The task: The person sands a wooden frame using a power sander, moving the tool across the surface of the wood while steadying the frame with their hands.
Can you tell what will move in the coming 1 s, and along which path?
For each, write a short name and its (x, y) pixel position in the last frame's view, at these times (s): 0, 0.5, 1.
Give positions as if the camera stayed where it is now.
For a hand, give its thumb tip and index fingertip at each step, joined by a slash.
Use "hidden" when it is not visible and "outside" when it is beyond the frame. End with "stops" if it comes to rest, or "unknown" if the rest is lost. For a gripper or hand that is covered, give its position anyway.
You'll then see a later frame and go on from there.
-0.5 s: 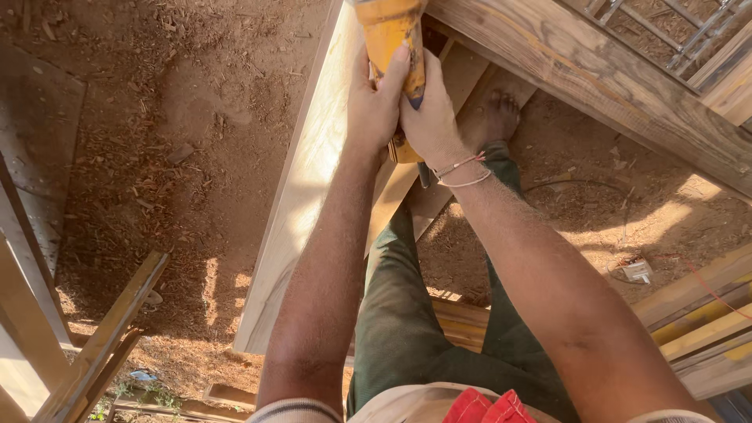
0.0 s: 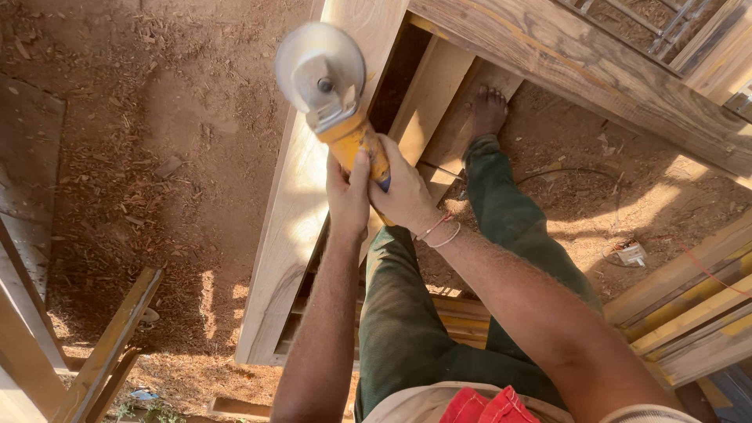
yellow power sander with round disc: (348, 134) (462, 60) (603, 155)
left hand: (362, 156)/(356, 139) (481, 83)/(442, 63) (631, 179)/(599, 152)
right hand: (367, 180)/(380, 135) (466, 113)/(476, 76) (601, 200)/(617, 163)

